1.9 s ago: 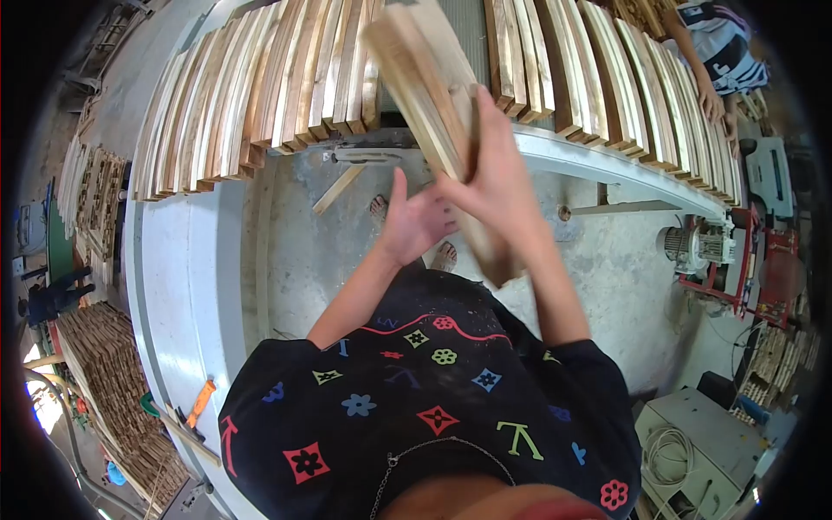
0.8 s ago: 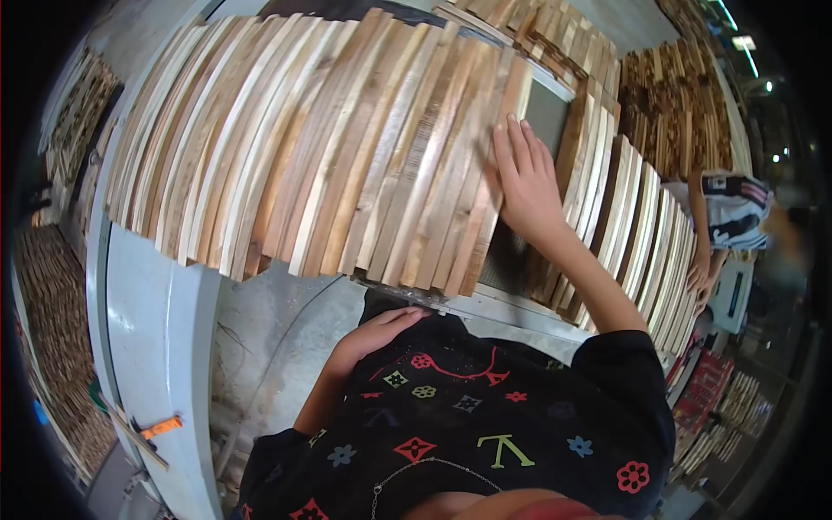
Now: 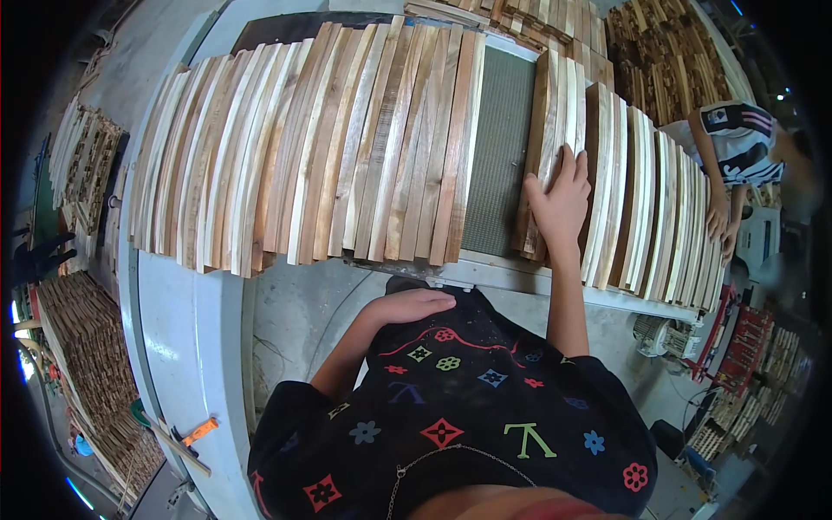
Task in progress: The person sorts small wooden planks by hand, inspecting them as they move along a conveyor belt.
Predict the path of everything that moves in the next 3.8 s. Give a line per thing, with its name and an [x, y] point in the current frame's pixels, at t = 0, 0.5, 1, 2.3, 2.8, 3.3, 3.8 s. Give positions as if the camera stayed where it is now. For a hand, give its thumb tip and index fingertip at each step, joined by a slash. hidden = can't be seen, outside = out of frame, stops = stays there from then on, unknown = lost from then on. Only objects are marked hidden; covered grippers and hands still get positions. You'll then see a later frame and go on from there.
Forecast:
bundle of wooden planks: [451, 149] [451, 149] [451, 149] [449, 141] [459, 135] [539, 217] [454, 106]
left hand: [453, 302]/[454, 300] [452, 329]/[463, 318] [426, 76]/[418, 52] [429, 81]/[418, 47] [442, 95]/[440, 52] [532, 251]/[595, 220] [503, 110]/[421, 84]
right hand: [534, 178]/[571, 150] [454, 270]/[463, 229] [439, 235]/[462, 200] [426, 259]/[425, 219] [430, 214]/[460, 158] [596, 354]/[603, 293] [494, 178]/[499, 145]

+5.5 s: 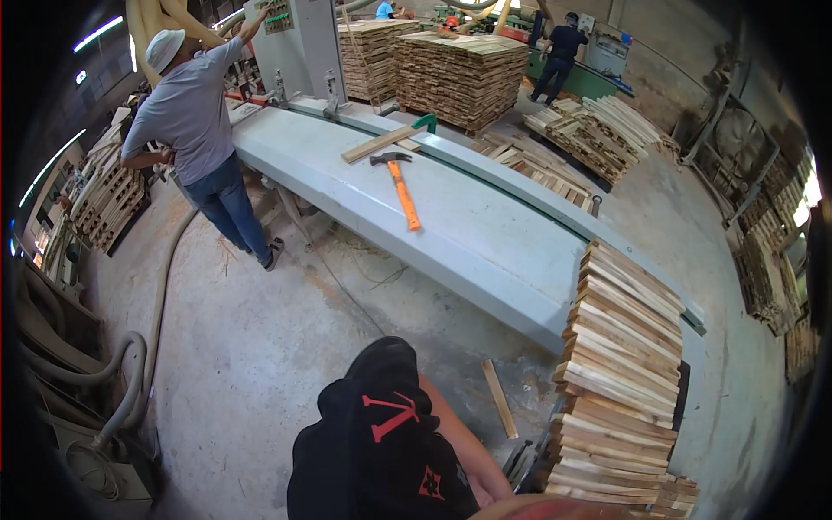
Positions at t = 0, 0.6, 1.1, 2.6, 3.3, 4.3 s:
left hand: [518, 515]/outside [416, 439]/[410, 432] [325, 280]/[330, 287] [353, 304]/[361, 314] [626, 238]/[624, 238] [664, 323]/[668, 302]
right hand: [597, 514]/outside [591, 497]/[603, 517] [421, 348]/[443, 350] [334, 268]/[347, 260] outside outside

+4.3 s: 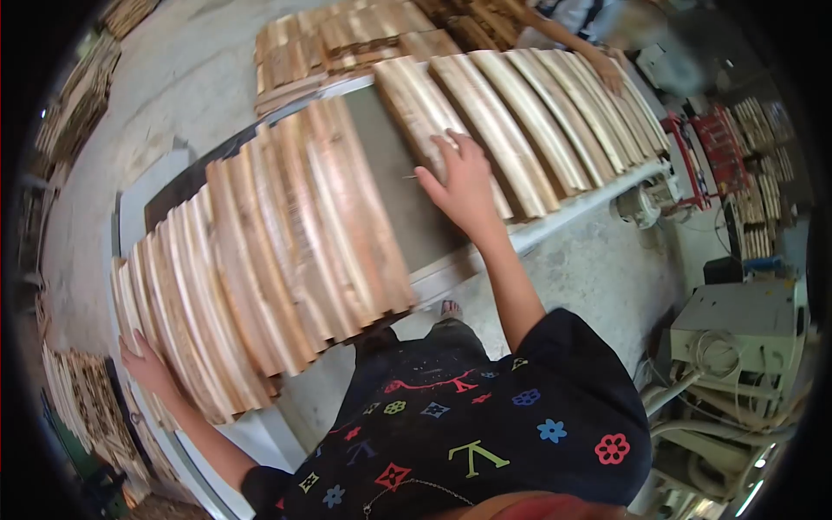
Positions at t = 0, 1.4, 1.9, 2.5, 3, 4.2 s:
bundle of wooden planks: [435, 136] [472, 258] [478, 271] [493, 289] [485, 282] [482, 277]
left hand: [139, 334]/[123, 336] [475, 304]/[508, 281] [479, 325]/[507, 306] [479, 329]/[509, 312] [481, 327]/[505, 312] [477, 321]/[497, 305]
right hand: [425, 172]/[438, 143] [610, 242]/[596, 208] [616, 187]/[592, 158] [517, 318]/[515, 308] [511, 297]/[505, 265] [502, 297]/[499, 258]

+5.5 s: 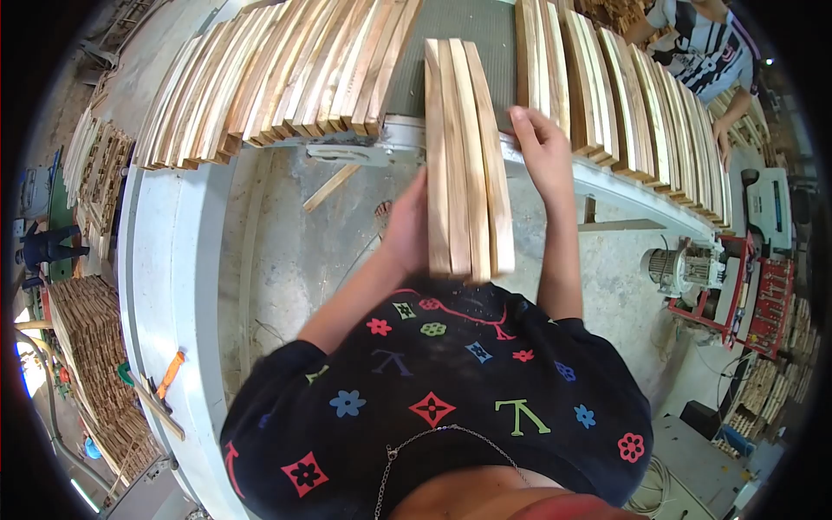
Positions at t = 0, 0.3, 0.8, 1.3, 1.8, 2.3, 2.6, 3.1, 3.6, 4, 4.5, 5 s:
bundle of wooden planks: [467, 156] [454, 168] [466, 171] [444, 103] [419, 63] [419, 63] [419, 63] [419, 63] [419, 63] hidden hidden hidden
bundle of wooden planks: [542, 65] [542, 65] [542, 65] [542, 65] [534, 65] [515, 199] [501, 197] [507, 195] [506, 172] [474, 102] hidden hidden
left hand: [429, 167]/[470, 165] [417, 196]/[466, 200] [439, 208]/[471, 209] [412, 162]/[454, 168] [448, 174]/[475, 197] [494, 229]/[526, 236] [478, 229]/[517, 243] [483, 231]/[512, 237] [485, 216]/[516, 231] [452, 176]/[494, 186] [360, 217]/[396, 206] [358, 196]/[387, 191]
right hand: [506, 110]/[503, 101] [431, 214]/[432, 171] [476, 120]/[497, 127] [416, 77]/[464, 45] [516, 55]/[554, 37] [536, 180]/[549, 165] [598, 210]/[597, 194] [546, 226]/[544, 210] [491, 218]/[539, 168] [469, 105]/[508, 74] [254, 142]/[261, 81] [241, 127]/[242, 87]

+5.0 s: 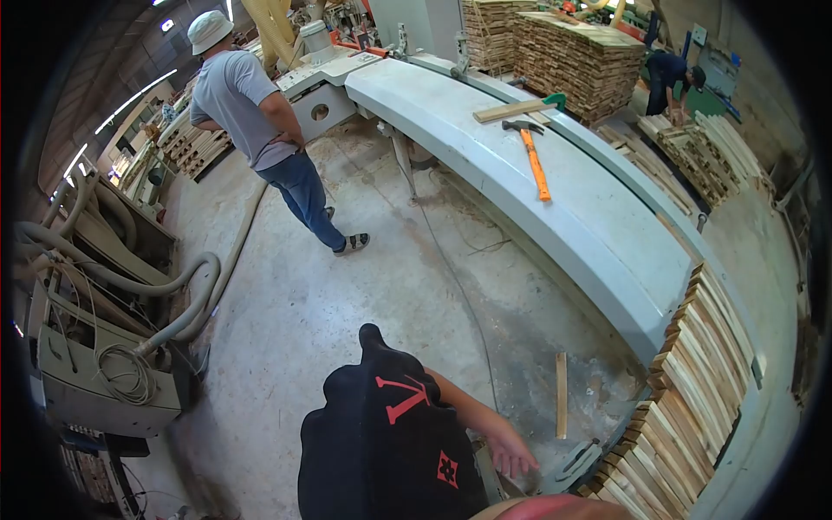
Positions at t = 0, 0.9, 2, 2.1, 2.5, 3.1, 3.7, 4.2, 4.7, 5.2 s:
left hand: [538, 467]/[524, 474] [497, 506]/[478, 512] outside outside outside outside outside [447, 515]/outside outside outside
right hand: [657, 404]/[682, 418] outside outside outside outside outside outside outside outside outside

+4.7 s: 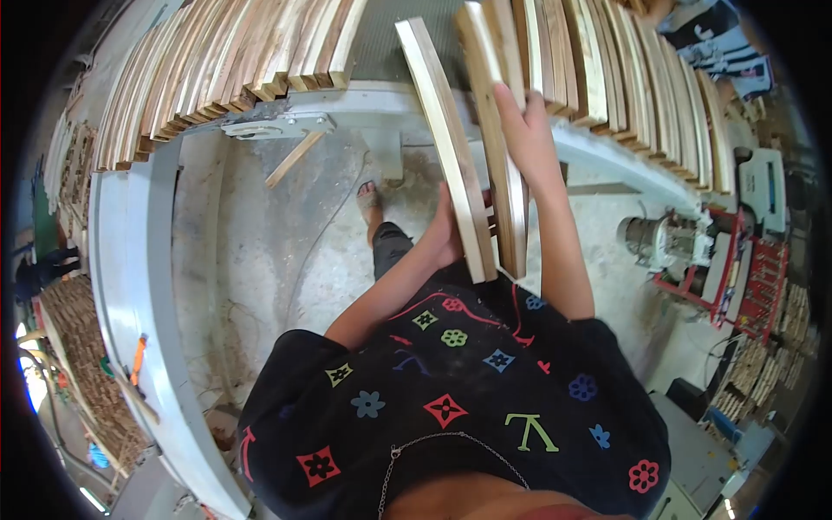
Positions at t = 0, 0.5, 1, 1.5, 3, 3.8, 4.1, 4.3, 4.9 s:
bundle of wooden planks: [478, 146] [472, 168] [458, 164] [402, 34] [395, 31] stops
bundle of wooden planks: [550, 49] [550, 49] [550, 49] [550, 49] [527, 148] [559, 129] [521, 145] [517, 147] [512, 167]
left hand: [442, 179]/[494, 192] [434, 182]/[491, 190] [431, 194]/[474, 205] [383, 115]/[433, 128] [503, 181]/[544, 187] [538, 122]/[585, 132] [514, 162]/[563, 177] [505, 172]/[544, 182] [492, 204]/[523, 212]
right hand: [499, 87]/[512, 95] [475, 128]/[486, 117] [463, 158]/[483, 130] [382, 25]/outside [568, 206]/[580, 151] [635, 235]/[664, 169] [580, 152]/[565, 137] [555, 144]/[557, 123] [544, 183]/[550, 157]

